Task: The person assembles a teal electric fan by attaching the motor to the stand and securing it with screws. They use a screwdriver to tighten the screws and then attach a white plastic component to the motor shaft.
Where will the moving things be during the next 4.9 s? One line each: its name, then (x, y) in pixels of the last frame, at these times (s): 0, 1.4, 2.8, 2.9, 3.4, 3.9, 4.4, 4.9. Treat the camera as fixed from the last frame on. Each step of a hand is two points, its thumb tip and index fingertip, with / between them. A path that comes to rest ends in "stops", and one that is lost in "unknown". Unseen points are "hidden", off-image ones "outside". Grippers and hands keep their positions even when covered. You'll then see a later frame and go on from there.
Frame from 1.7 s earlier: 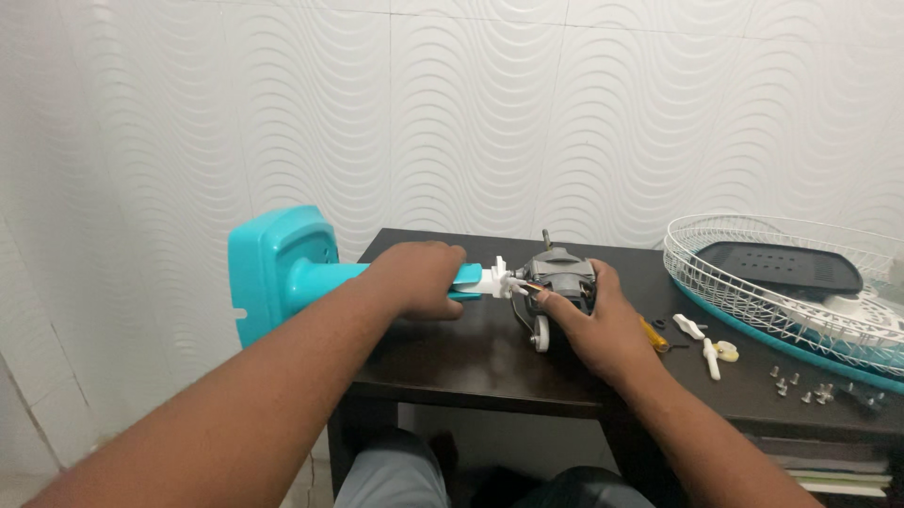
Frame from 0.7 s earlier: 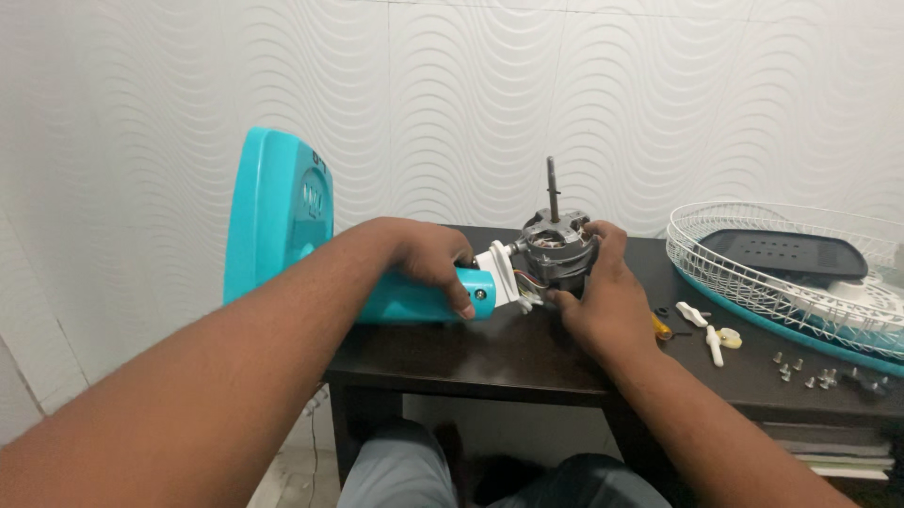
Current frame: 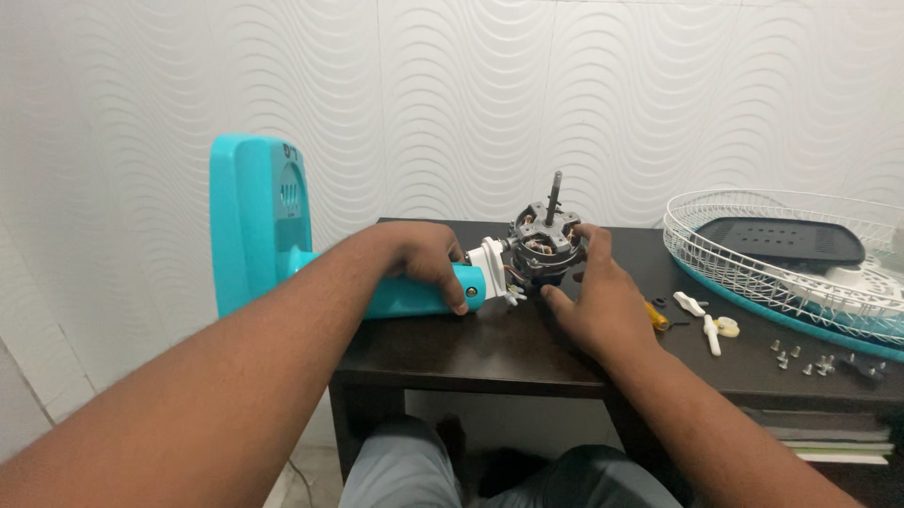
yellow-handled screwdriver: (655, 315) (655, 315) (655, 315) (655, 315) (643, 300) (610, 298) (517, 305) (510, 304)
left hand: (456, 316)/(460, 285) (454, 314)/(452, 273) (454, 311)/(454, 272) (454, 309)/(455, 271) (454, 315)/(454, 275) (455, 295)/(471, 262) (464, 288)/(470, 265) (464, 287)/(470, 275)
right hand: (548, 294)/(586, 229) (523, 330)/(522, 274) (761, 319)/(773, 325) (763, 325)/(778, 333) (631, 323)/(656, 309) (642, 285)/(649, 305) (530, 321)/(539, 302) (521, 318)/(527, 295)

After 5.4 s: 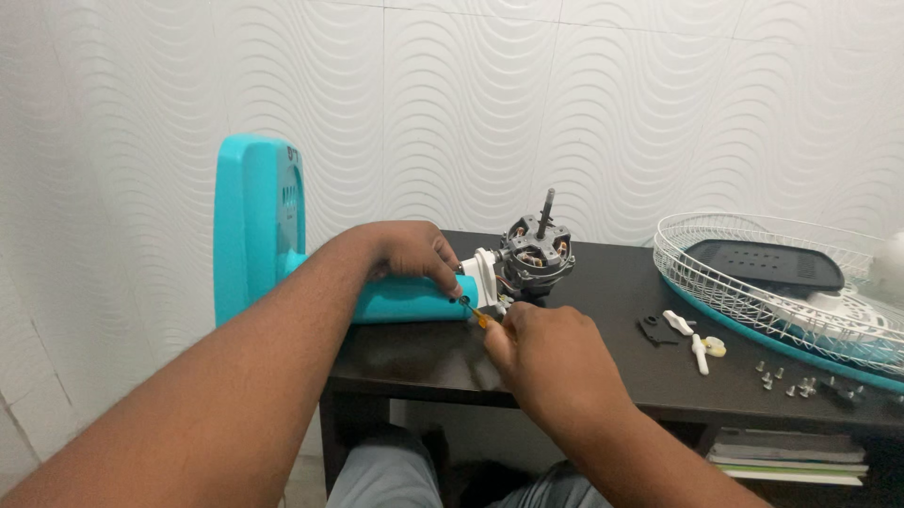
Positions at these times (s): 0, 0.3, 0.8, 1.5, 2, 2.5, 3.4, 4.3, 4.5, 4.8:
right hand: (489, 328)/(510, 342) (494, 336)/(520, 314) (489, 316)/(510, 315) (483, 320)/(511, 323) (482, 318)/(493, 346) (490, 317)/(513, 333) (485, 323)/(513, 312) (485, 321)/(511, 325) (489, 303)/(513, 328) (485, 330)/(512, 319)

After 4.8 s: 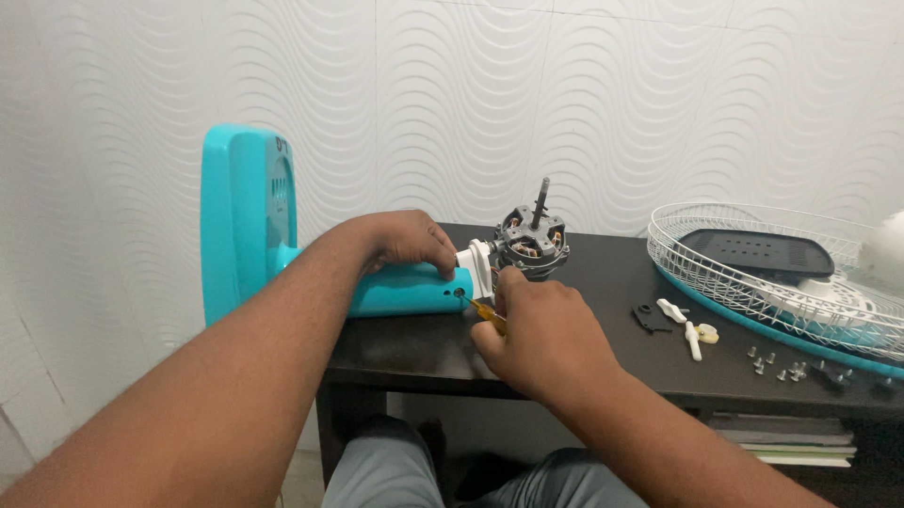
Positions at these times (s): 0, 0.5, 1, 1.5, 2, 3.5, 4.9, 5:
teal fan stand with motor: (379, 294) (377, 298) (380, 298) (378, 303) (375, 320) stops
yellow-handled screwdriver: (487, 313) (471, 304) (466, 302) (483, 307) (470, 317) (483, 319) (472, 319) (475, 323)
left hand: (445, 280)/(454, 273) (443, 280)/(446, 282) (437, 305)/(444, 300) (439, 310)/(442, 293) (441, 332)/(436, 293) (430, 345)/(436, 305) stops
right hand: (481, 323)/(508, 312) (472, 309)/(493, 319) (470, 325)/(485, 322) (474, 310)/(481, 309) (478, 334)/(486, 324) (481, 329)/(496, 316) (477, 329)/(484, 330) (481, 342)/(493, 322)

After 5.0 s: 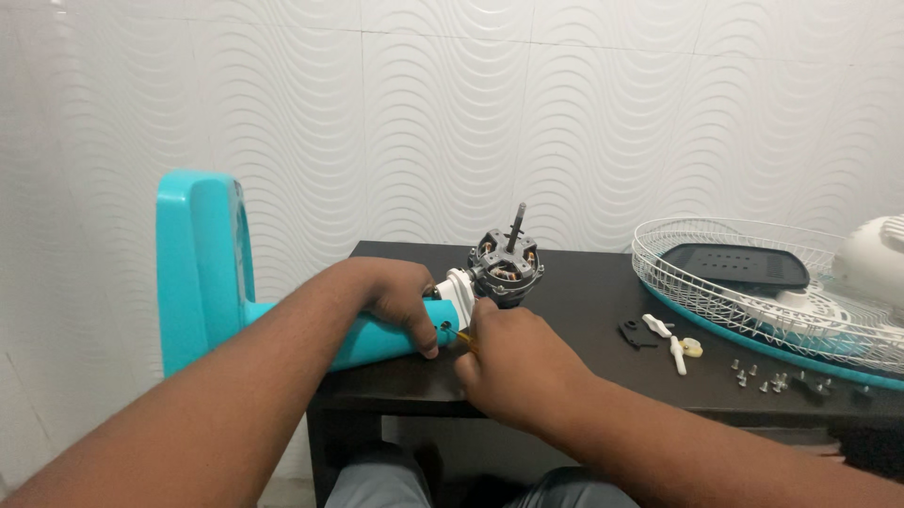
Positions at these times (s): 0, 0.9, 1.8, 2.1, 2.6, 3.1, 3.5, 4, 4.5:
teal fan stand with motor: (367, 343) (363, 342) (365, 340) (364, 340) (366, 342) (367, 339) (367, 338) (351, 335) (338, 338)
yellow-handled screwdriver: (463, 337) (456, 331) hidden hidden (458, 332) (462, 332) (481, 339) (557, 320) (573, 340)
left hand: (425, 360)/(427, 317) (421, 357)/(423, 321) (421, 356)/(422, 321) (422, 357)/(424, 321) (421, 357)/(424, 316) (426, 356)/(426, 317) (422, 356)/(421, 318) (417, 351)/(417, 313) (412, 357)/(412, 333)
right hand: (470, 355)/(481, 336) (463, 339)/(458, 357) (473, 369)/(467, 344) (461, 347)/(465, 354) (466, 332)/(454, 345) (475, 330)/(460, 336) (500, 336)/(481, 350) (571, 341)/(562, 308) (482, 331)/(501, 200)

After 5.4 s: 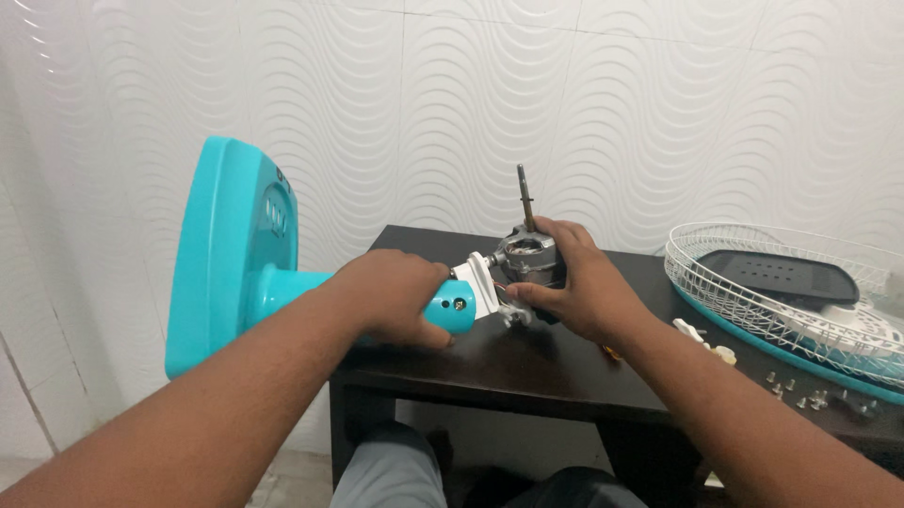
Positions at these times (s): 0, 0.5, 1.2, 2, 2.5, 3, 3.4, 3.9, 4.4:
left hand: (438, 345)/(431, 295) (447, 340)/(429, 297) (465, 334)/(436, 291) (454, 352)/(432, 297) (463, 355)/(414, 315) stops
right hand: (509, 298)/(539, 222) (517, 292)/(555, 225) (556, 294)/(596, 226) outside outside (824, 480)/(776, 418) (903, 385)/outside (895, 399)/(900, 360) (846, 361)/(862, 312)

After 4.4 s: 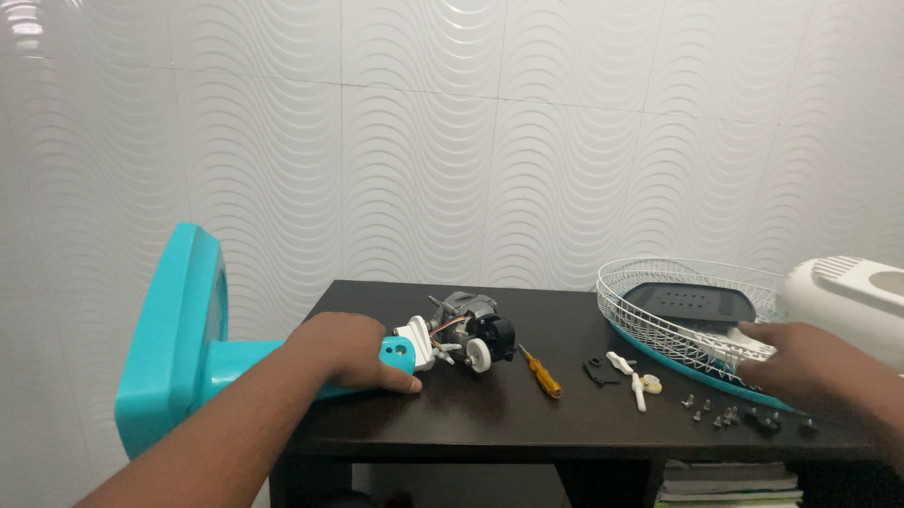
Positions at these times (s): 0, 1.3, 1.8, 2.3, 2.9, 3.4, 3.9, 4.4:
teal fan stand with motor: (257, 357) (267, 356) (273, 346) (280, 332) (276, 336) (264, 338) (259, 344) (260, 344)
white plastic wing knob: (620, 363) (620, 363) (620, 363) (620, 363) (612, 354) (529, 322) (415, 349) (413, 343)
left hand: (411, 398)/(360, 365) (421, 400)/(390, 349) (417, 395)/(374, 341) (404, 374)/(377, 326) (399, 373)/(373, 325) (385, 377)/(375, 327) (392, 377)/(375, 338) (391, 378)/(376, 340)
right hand: (740, 370)/(748, 327) (520, 391)/(523, 370) (621, 393)/(625, 383) (656, 374)/(655, 356) (624, 359)/(611, 347) (523, 334)/(527, 313) (410, 362)/(413, 331) (412, 357)/(418, 334)

